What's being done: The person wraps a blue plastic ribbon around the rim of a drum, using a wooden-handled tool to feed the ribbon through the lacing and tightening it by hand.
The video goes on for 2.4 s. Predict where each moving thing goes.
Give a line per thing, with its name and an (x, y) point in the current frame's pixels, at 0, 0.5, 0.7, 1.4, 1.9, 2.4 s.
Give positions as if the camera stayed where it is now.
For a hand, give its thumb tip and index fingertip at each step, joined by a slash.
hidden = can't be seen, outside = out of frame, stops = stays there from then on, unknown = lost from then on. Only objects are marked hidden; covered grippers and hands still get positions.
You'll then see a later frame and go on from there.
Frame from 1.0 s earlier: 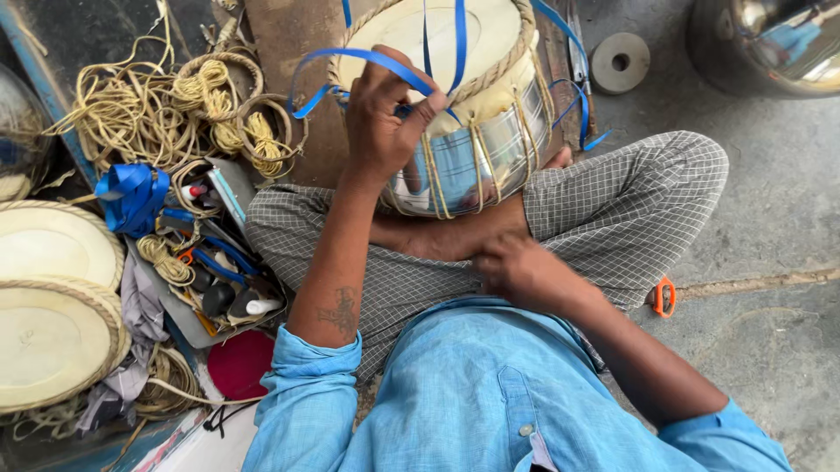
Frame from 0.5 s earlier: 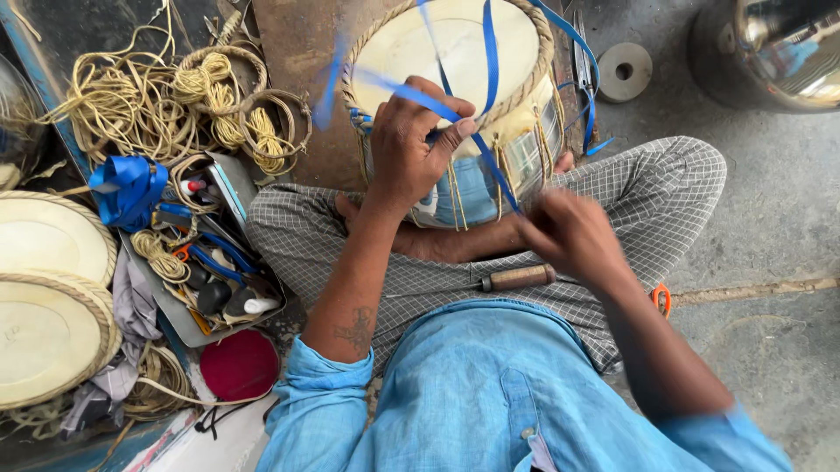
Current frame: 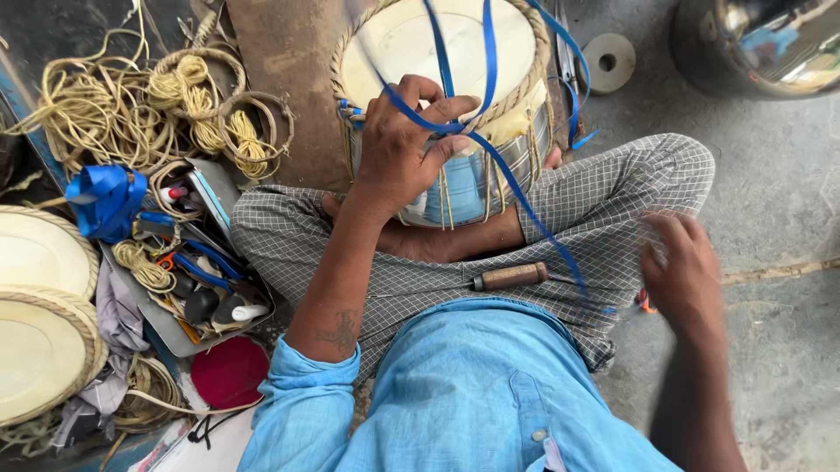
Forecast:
blue plastic ribbon: (480, 139) (472, 137) (481, 141) (475, 148) (479, 138) (485, 121)
left hand: (471, 143)/(473, 106) (450, 132)/(426, 99) (465, 137)/(448, 102) (468, 136)/(461, 122) (476, 122)/(470, 101) (474, 94)/(458, 63)
right hand: (646, 249)/(649, 221) (586, 271)/(602, 270) (627, 310)/(639, 294) (494, 179)/(488, 183) (514, 193)/(504, 179) (522, 298)/(514, 273)

